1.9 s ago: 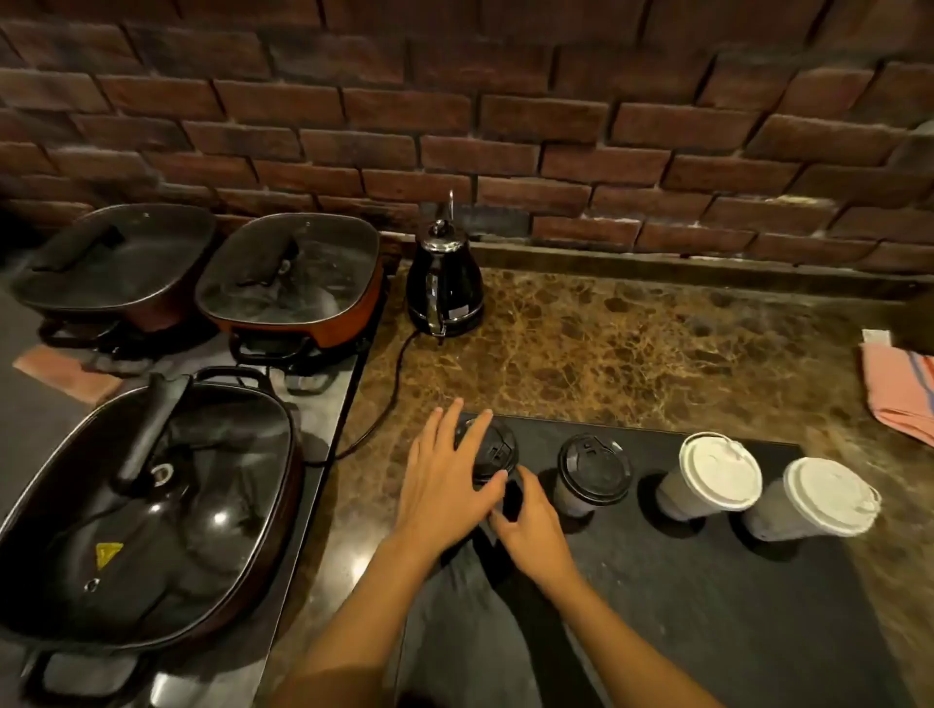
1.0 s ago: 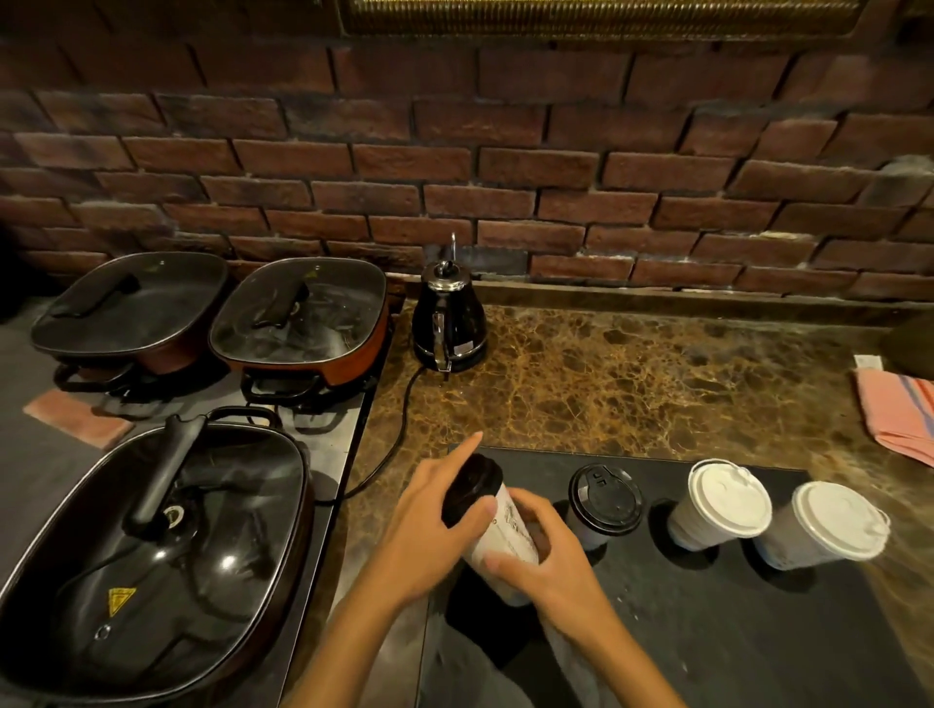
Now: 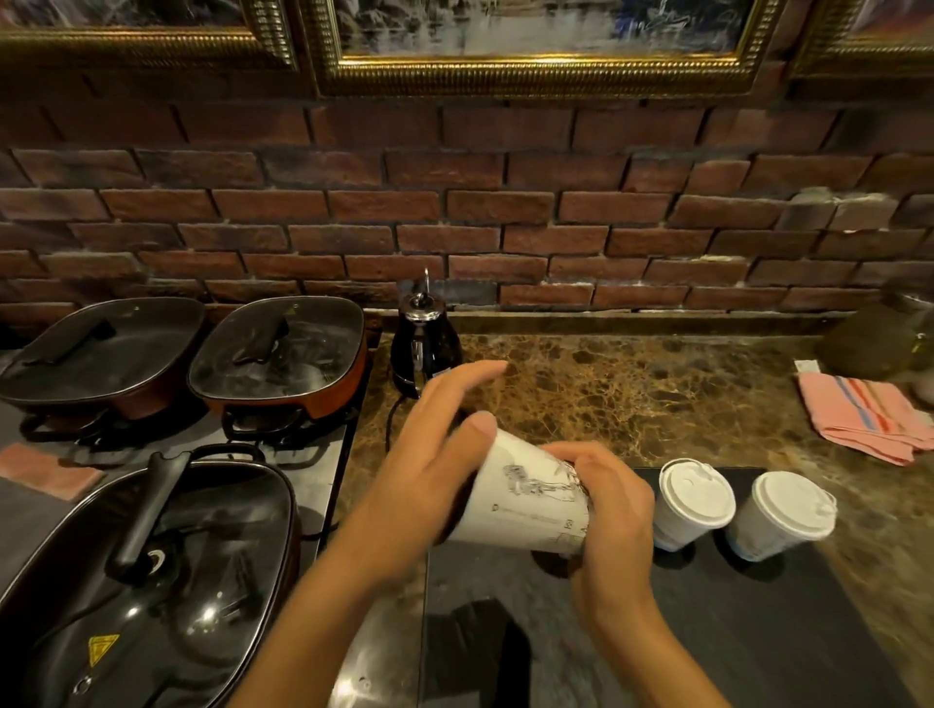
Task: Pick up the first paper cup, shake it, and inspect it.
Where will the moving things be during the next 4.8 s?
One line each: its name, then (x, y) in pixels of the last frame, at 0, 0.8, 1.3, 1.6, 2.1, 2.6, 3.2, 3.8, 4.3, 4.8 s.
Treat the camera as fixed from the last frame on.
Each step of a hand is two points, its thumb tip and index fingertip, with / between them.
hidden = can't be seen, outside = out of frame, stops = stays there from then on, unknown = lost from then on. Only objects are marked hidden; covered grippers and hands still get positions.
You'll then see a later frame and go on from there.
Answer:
printed paper cup with black lid: (518, 496) (486, 427) (483, 436) (477, 434) (479, 423) (485, 423) (491, 430) (478, 390) (467, 393) (465, 389)
left hand: (485, 415)/(517, 363) (404, 355)/(441, 346) (427, 332)/(467, 334) (435, 329)/(471, 338) (430, 324)/(463, 332) (431, 315)/(466, 309) (435, 312)/(475, 300) (466, 355)/(436, 317) (457, 370)/(431, 325) (440, 369)/(418, 319)
right hand: (578, 460)/(536, 463) (528, 408)/(506, 382) (496, 459)/(474, 412) (458, 509)/(486, 371) (473, 477)/(485, 378) (499, 440)/(469, 408) (496, 454)/(458, 398) (455, 461)/(499, 348) (501, 386)/(478, 393) (524, 386)/(429, 412)

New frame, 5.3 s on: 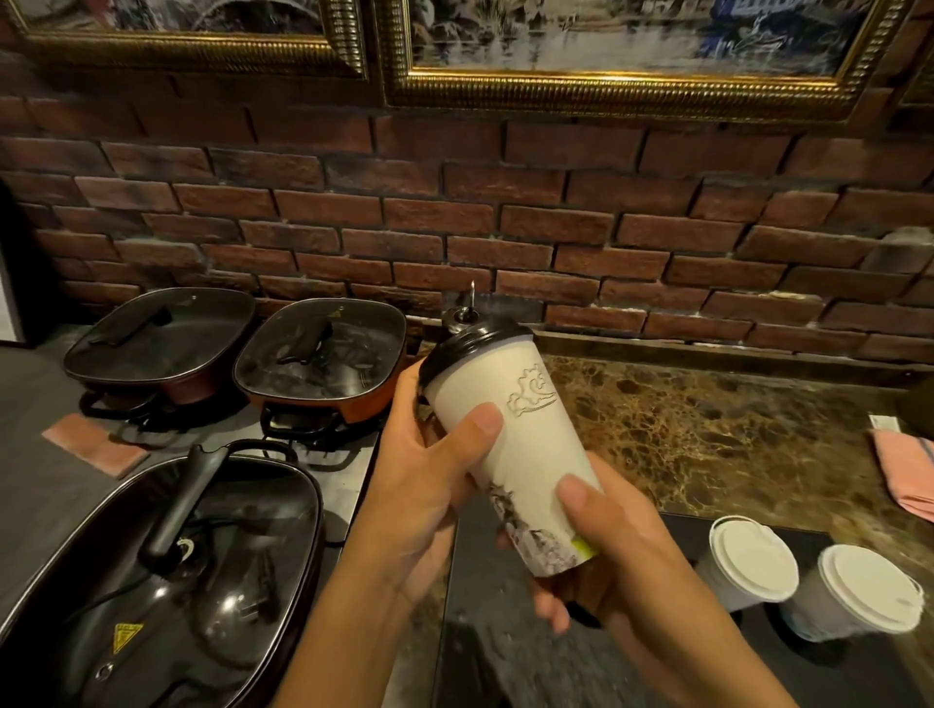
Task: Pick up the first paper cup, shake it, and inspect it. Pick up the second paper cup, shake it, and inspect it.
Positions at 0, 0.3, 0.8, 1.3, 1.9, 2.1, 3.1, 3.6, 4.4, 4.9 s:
printed paper cup with black lid: (512, 445) (507, 447) (511, 465) (502, 540) (503, 556) (504, 555) (600, 564) stops
printed paper cup with black lid: hidden hidden (625, 543) (625, 543) (625, 543) (625, 543) (696, 542) (703, 543) outside outside
left hand: (515, 430)/(477, 357) (505, 435)/(466, 365) (534, 515)/(484, 407) (511, 544)/(499, 510) (512, 573)/(493, 535) (511, 574)/(490, 534) (685, 563)/(654, 496) (667, 569)/(641, 516) (684, 408)/(728, 473) (743, 383)/(766, 393)
right hand: (550, 479)/(515, 460) (562, 449)/(495, 485) (540, 444)/(516, 436) (531, 528)/(511, 517) (524, 550)/(508, 545) (526, 551)/(512, 545) (632, 615)/(644, 553) (611, 576)/(609, 544) (859, 491)/(790, 483) outside/(903, 443)

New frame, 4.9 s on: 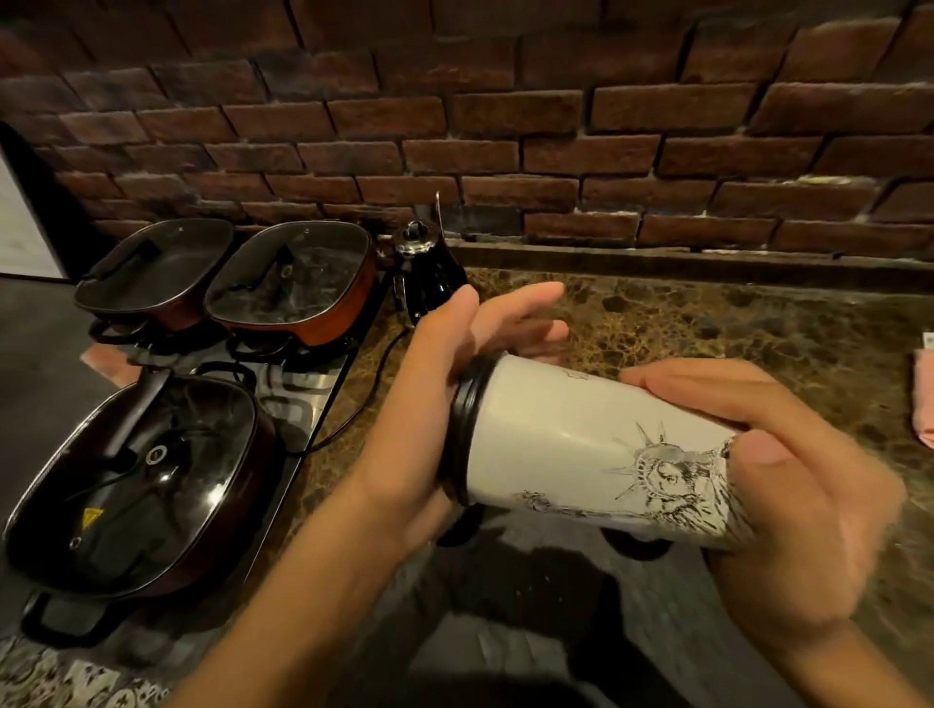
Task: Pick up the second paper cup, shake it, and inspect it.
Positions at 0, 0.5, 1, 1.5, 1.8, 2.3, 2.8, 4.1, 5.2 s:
printed paper cup with black lid: (591, 453) (597, 413) (551, 432) (532, 447) (545, 460) (535, 451) (531, 443) (526, 441) (490, 403)
left hand: (480, 295)/(558, 308) (513, 289)/(568, 274) (452, 308)/(505, 312) (479, 300)/(515, 299) (466, 306)/(510, 299) (471, 314)/(503, 308) (461, 313)/(500, 312) (482, 368)/(492, 316) (489, 383)/(450, 315)
right hand: (741, 431)/(665, 369) (719, 393)/(659, 347) (558, 523)/(572, 360) (482, 565)/(556, 365) (606, 491)/(514, 413) (576, 510)/(532, 384) (547, 521)/(534, 379) (588, 439)/(472, 465) (513, 478)/(514, 400)

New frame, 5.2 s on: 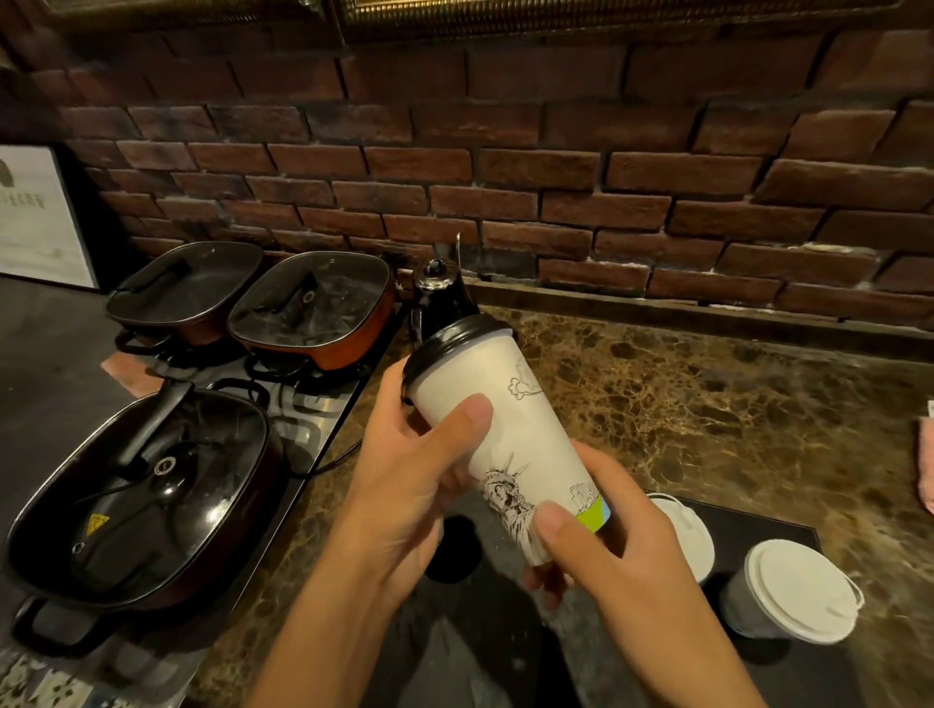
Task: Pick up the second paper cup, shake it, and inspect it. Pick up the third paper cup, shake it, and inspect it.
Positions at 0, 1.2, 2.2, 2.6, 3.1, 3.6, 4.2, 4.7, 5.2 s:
printed paper cup with black lid: (505, 438) (502, 451) (507, 538) stops
printed paper cup with white lid: (686, 537) (686, 537) (686, 537) (686, 537) (686, 537) (686, 537) (705, 478) (697, 469) (685, 448)
left hand: (506, 420)/(472, 354) (529, 464)/(448, 379) (536, 582)/(487, 511) (535, 585)/(482, 517) (535, 650)/(500, 593) (624, 629)/(629, 559) (715, 529)/(707, 470) (701, 519)/(683, 451) (694, 502)/(634, 397)
right hand: (524, 510)/(527, 437) (591, 483)/(560, 452) (529, 551)/(524, 522) (527, 557)/(524, 526) (549, 572)/(558, 539) (679, 649)/(684, 599) (652, 585)/(678, 545) (660, 556)/(671, 535) (638, 510)/(678, 476)

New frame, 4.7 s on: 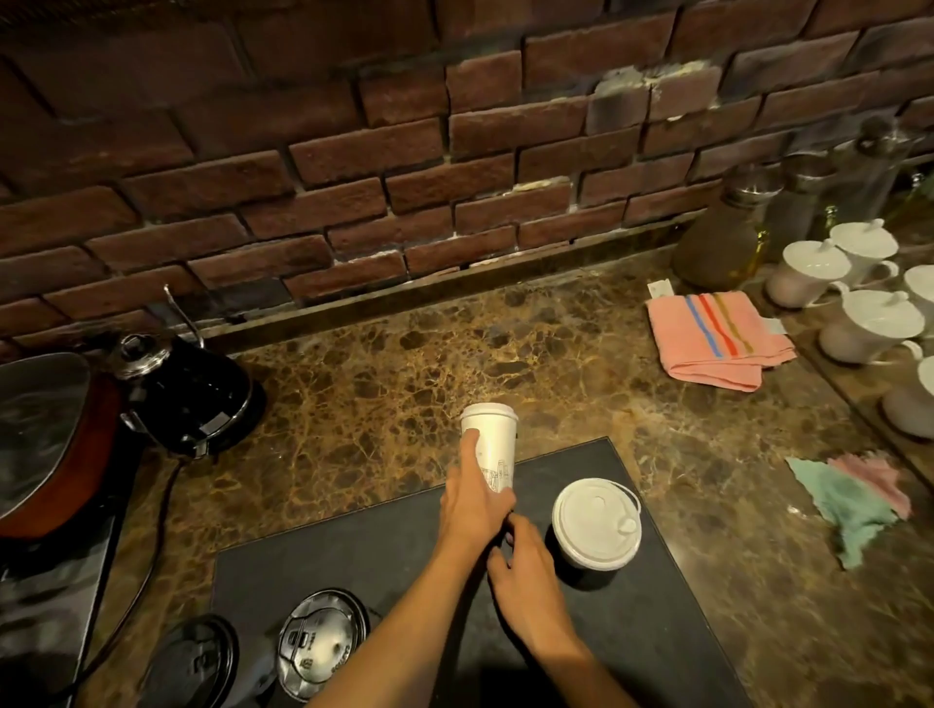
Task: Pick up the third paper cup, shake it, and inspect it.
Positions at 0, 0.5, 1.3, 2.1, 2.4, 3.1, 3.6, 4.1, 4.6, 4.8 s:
printed paper cup with white lid: (490, 450) (462, 447) (410, 539) (397, 586) (387, 634) (356, 630) (376, 647) outside outside outside
left hand: (512, 492)/(478, 433) (486, 497)/(397, 419) (391, 467)/(382, 377) (359, 474)/(391, 453) (322, 509)/(365, 472) (297, 499)/(346, 471) (316, 550)/(387, 472) (185, 648)/(406, 547) outside/(247, 498) (25, 624)/(177, 467)
right hand: (493, 547)/(499, 516) (450, 525)/(476, 467) (421, 610)/(447, 492) (382, 707)/(399, 510) outside/(378, 590) outside/(349, 538) outside/(363, 524) outside/(353, 547) outside/(241, 609) outside/(287, 587)

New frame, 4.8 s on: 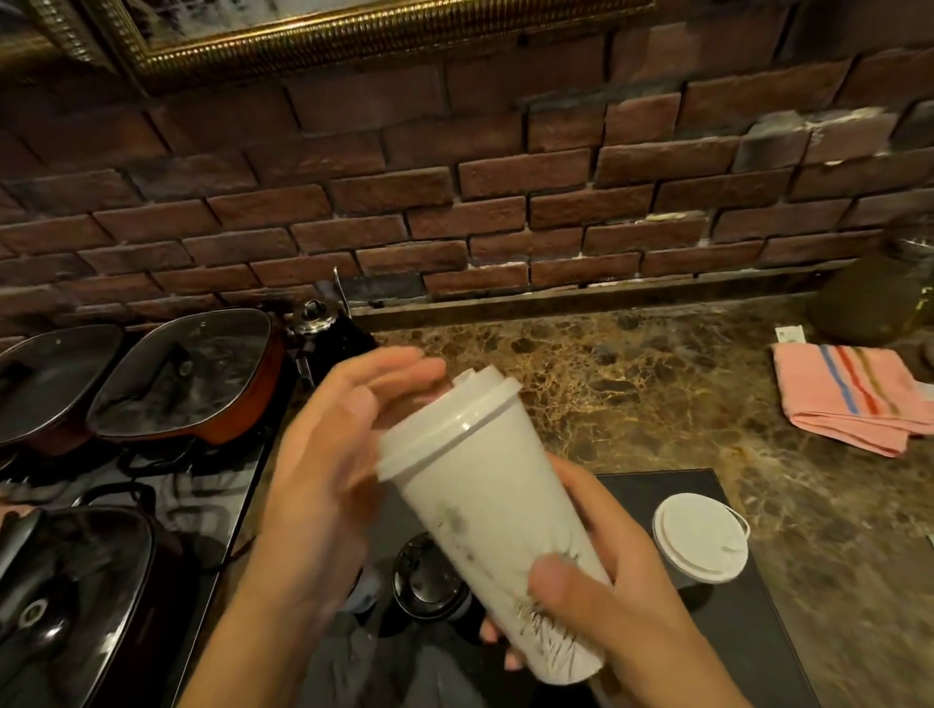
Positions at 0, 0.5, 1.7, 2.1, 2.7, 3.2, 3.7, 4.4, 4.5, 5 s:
printed paper cup with white lid: (496, 520) (477, 489) (487, 490) (495, 497) (567, 512) (552, 577) stops
left hand: (408, 402)/(440, 358) (507, 508)/(441, 408) (521, 528)/(520, 459) (501, 510)/(487, 457) (601, 576)/(543, 458) (583, 639)/(541, 558) (565, 622)/(540, 577) (568, 613)/(545, 568) (564, 612)/(543, 566) (568, 604)/(534, 578)
right hand: (514, 609)/(501, 455) (511, 561)/(503, 484) (550, 545)/(487, 507) (560, 496)/(464, 538) (607, 501)/(585, 443) (582, 560)/(566, 526) (574, 571)/(558, 548) (579, 575)/(560, 561) (580, 575)/(560, 563) (580, 572)/(575, 553)

